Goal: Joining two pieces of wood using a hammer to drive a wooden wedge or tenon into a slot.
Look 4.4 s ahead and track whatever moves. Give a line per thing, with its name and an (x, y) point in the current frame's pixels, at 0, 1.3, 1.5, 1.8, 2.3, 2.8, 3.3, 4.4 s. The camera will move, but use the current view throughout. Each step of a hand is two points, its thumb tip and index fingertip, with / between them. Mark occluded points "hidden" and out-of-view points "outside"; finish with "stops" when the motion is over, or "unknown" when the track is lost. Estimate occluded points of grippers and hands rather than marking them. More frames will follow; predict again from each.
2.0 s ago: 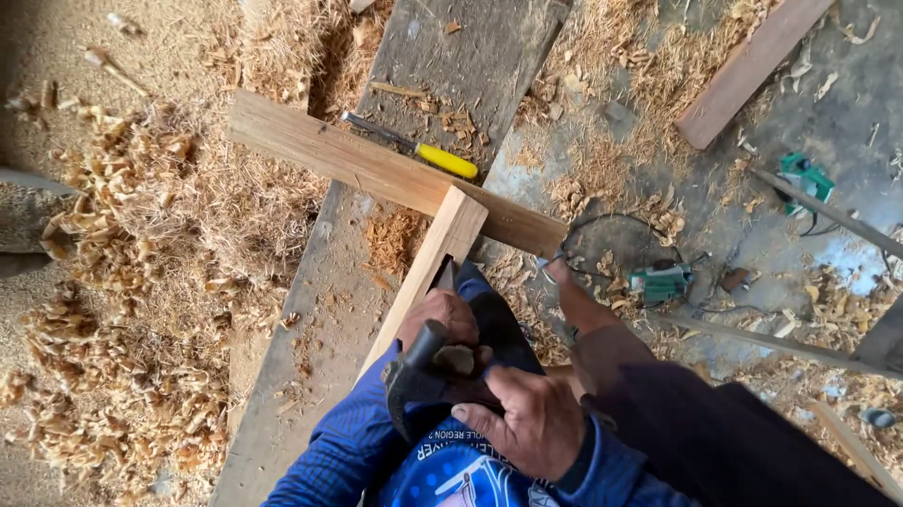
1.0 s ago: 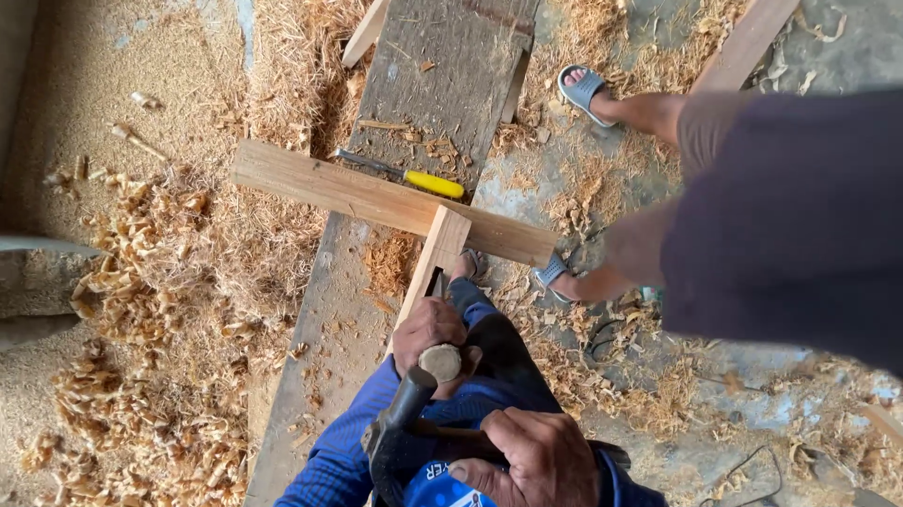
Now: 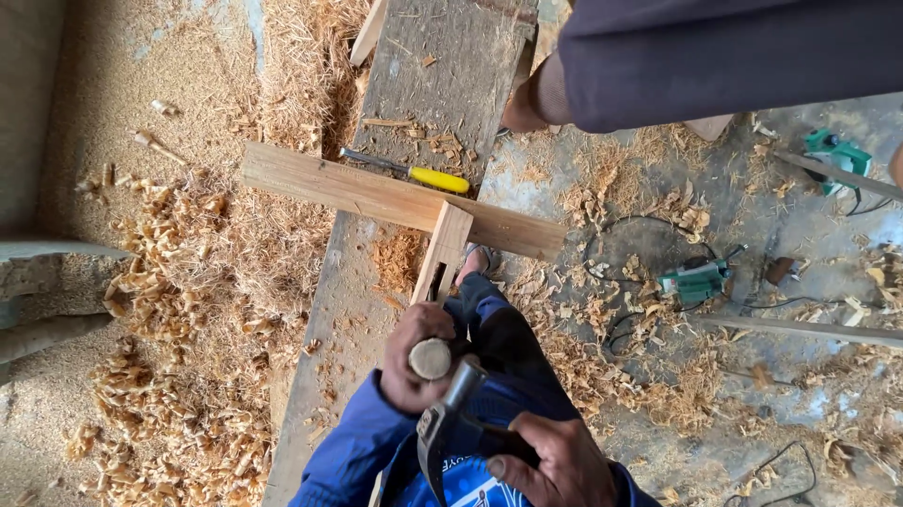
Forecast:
claw hammer with dark handle: (473, 438) (531, 454) (522, 447) (487, 441) (472, 383) (477, 438) (470, 374) (478, 365)
chisel with round wooden handle: (432, 335) (452, 356) (456, 350) (451, 352) (453, 333) (458, 343) (455, 308) (461, 307)
left hand: (458, 364)/(450, 335) (474, 395)/(478, 380) (479, 390)/(482, 372) (476, 390)/(477, 367) (479, 371)/(475, 351) (487, 384)/(480, 359) (473, 355)/(473, 339) (479, 338)/(479, 323)
right hand: (495, 461)/(515, 446) (536, 475)/(548, 461) (528, 468)/(545, 451) (501, 467)/(526, 445) (490, 406)/(527, 394) (491, 461)/(528, 437) (484, 400)/(526, 396) (488, 391)/(531, 392)

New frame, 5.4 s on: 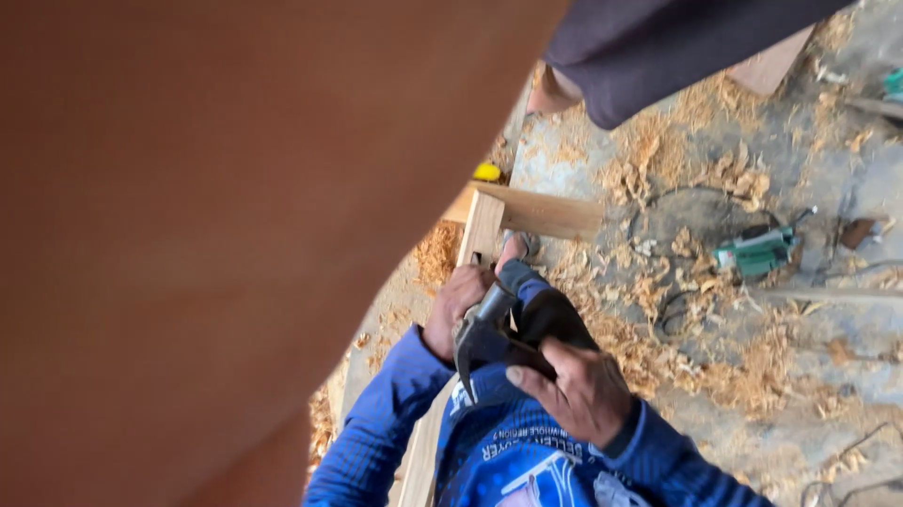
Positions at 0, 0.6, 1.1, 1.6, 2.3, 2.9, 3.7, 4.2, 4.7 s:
claw hammer with dark handle: (508, 349) (535, 410) (502, 344) (581, 312) (522, 281) (562, 303) (521, 318) (503, 305) (548, 292)
chisel with round wooden handle: (474, 286) (473, 342) (463, 303) (476, 251) (473, 268) (480, 272) (479, 274) (464, 278) (481, 285)
left hand: (498, 312)/(497, 292) (496, 377)/(494, 365) (487, 337)/(476, 314) (507, 274)/(496, 252) (500, 284)/(503, 255) (504, 297)/(500, 267) (490, 293)/(497, 269) (489, 306)/(497, 276) (497, 316)/(498, 287)
right hand: (513, 371)/(552, 371) (541, 431)/(566, 413) (508, 364)/(546, 371) (579, 347)/(579, 354) (528, 306)/(534, 310) (566, 339)/(560, 324) (522, 352)/(545, 347) (506, 327)/(535, 328) (556, 330)/(567, 338)

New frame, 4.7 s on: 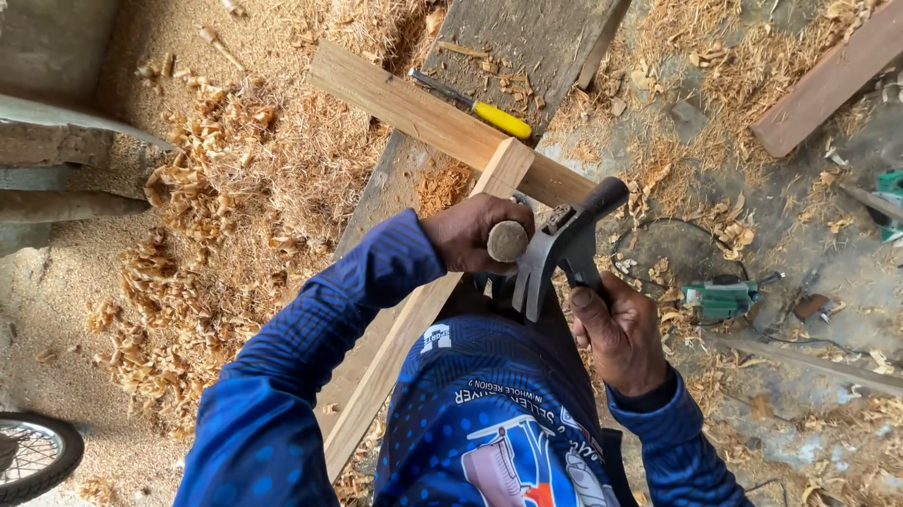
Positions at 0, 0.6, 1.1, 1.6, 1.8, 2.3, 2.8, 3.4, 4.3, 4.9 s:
claw hammer with dark handle: (576, 259) (530, 288) (518, 264) (624, 294) (622, 289) (559, 252) (547, 248) (626, 229) (493, 123) (571, 63)
chisel with round wooden handle: (504, 241) (490, 236) (480, 230) (537, 211) (522, 214) (512, 205) (499, 238) (550, 334) (495, 137) (525, 79)
long wooden beam with mortise slot: (405, 331) (405, 331) (405, 331) (405, 331) (405, 331) (405, 331) (405, 331) (405, 331) (405, 331) (276, 505)
left hand: (511, 275)/(521, 247) (499, 270)/(517, 246) (497, 268)/(505, 247) (551, 249)/(559, 209) (530, 251)/(546, 215) (522, 239)/(540, 215) (514, 262)/(522, 236) (620, 449)/(635, 444) (385, 432)/(358, 422) (325, 472)/(355, 480)
right hand: (580, 294)/(577, 310) (526, 315)/(549, 313) (520, 293)/(549, 309) (618, 324)/(601, 330) (610, 323)/(593, 314) (547, 294)/(558, 299) (551, 283)/(555, 311) (619, 269)/(605, 270) (486, 154)/(494, 130) (478, 172)/(523, 188)

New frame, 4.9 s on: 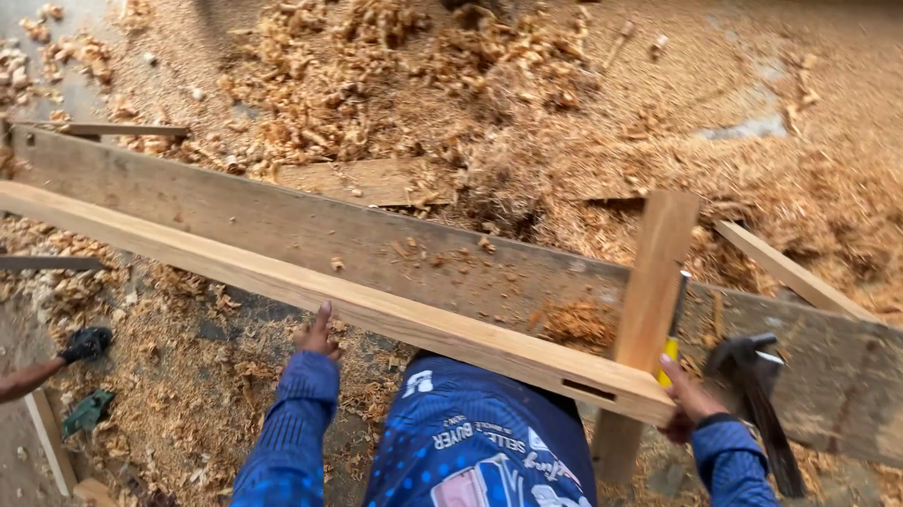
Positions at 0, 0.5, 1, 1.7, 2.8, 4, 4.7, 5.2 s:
claw hammer with dark handle: (759, 406) (759, 406) (759, 406) (759, 406) (763, 377) (691, 468) outside outside
chisel with round wooden handle: (766, 387) (766, 387) (766, 387) (766, 387) (766, 387) outside (752, 462) (718, 445)
long wooden beam with mortise slot: (327, 300) (315, 332) (324, 339) (432, 350) (597, 417) stops
left hand: (325, 301)/(311, 322) (342, 331)/(346, 329) (389, 365)/(412, 347) (309, 294)/(312, 296) (511, 380)/(488, 329) outside outside outside

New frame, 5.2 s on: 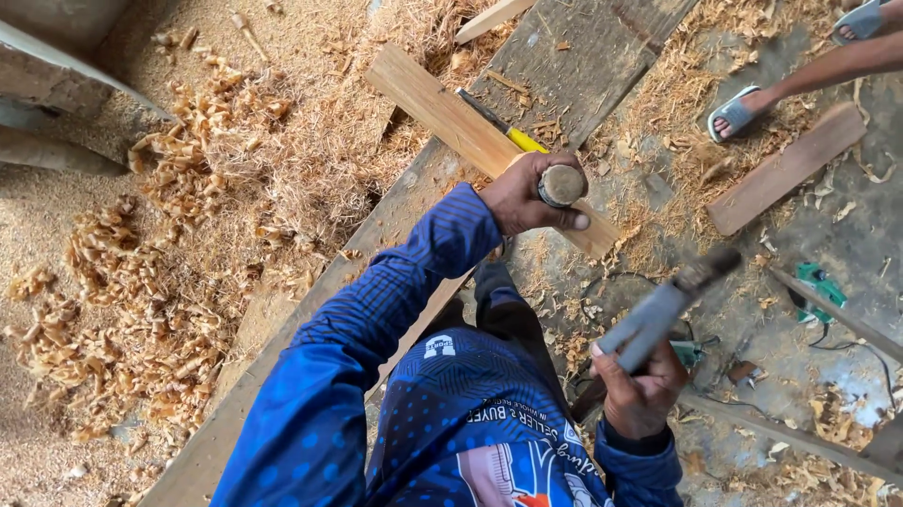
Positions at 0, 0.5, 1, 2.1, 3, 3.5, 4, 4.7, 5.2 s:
claw hammer with dark handle: (638, 346) (615, 269) (608, 223) (549, 233) (593, 240) (604, 239) (622, 242) (602, 254) (534, 250)
chisel with round wooden handle: (555, 187) (548, 197) (534, 208) (506, 212) (518, 220) (524, 206) (532, 208) (524, 211) (487, 226)
left hand: (586, 226)/(578, 196) (562, 236)/(574, 202) (541, 238)/(561, 210) (519, 239)/(532, 215) (528, 248)/(540, 224) (538, 233)/(553, 206) (552, 240)/(556, 207) (549, 242)/(550, 208) (517, 239)/(524, 224)
right hand: (602, 348)/(615, 341) (596, 306)/(629, 265) (589, 278)/(619, 231) (548, 283)/(564, 239) (576, 295)/(604, 253) (584, 292)/(615, 248) (603, 296)/(636, 255) (585, 301)/(613, 259) (534, 291)/(545, 252)

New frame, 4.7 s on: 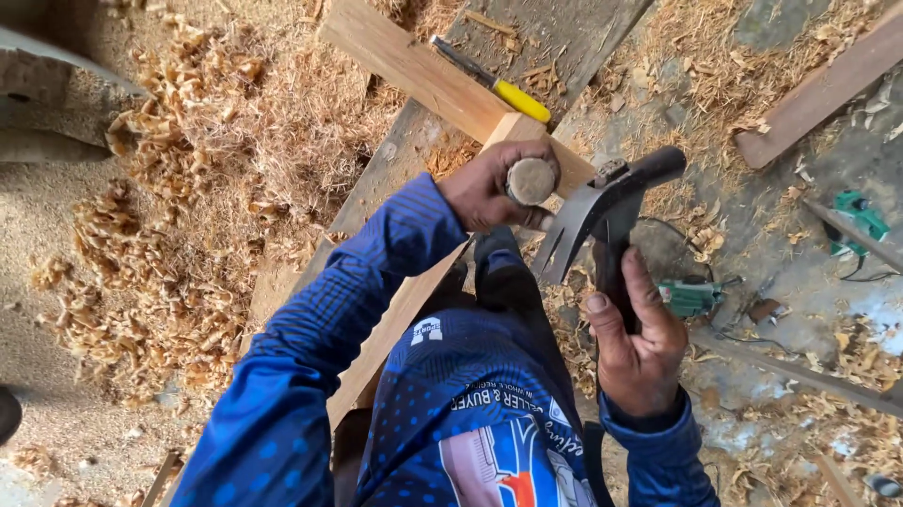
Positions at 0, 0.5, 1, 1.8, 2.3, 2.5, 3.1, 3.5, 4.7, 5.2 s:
claw hammer with dark handle: (611, 253) (530, 244) (600, 246) (619, 256) (634, 281) (626, 279) (625, 275) (568, 241) (563, 245) (591, 247)
chisel with round wooden handle: (526, 183) (491, 201) (519, 200) (532, 98) (571, 145) (563, 139) (558, 178) (532, 194) hidden (532, 187)
left hand: (552, 229)/(551, 188) (518, 222)/(526, 202) (523, 236)/(541, 207) (560, 92)/(561, 41) (602, 198)/(588, 149) (587, 189)/(588, 149) (574, 226)/(578, 187) (534, 242)/(547, 222) (524, 224)/(538, 201) (530, 225)/(566, 193)
right hand: (595, 299)/(627, 250) (539, 284)/(549, 240) (589, 300)/(614, 249) (602, 301)/(639, 256) (614, 322)/(653, 276) (609, 322)/(647, 280) (606, 319)/(641, 273) (568, 290)/(589, 246) (559, 281)/(576, 232) (587, 301)/(609, 255)

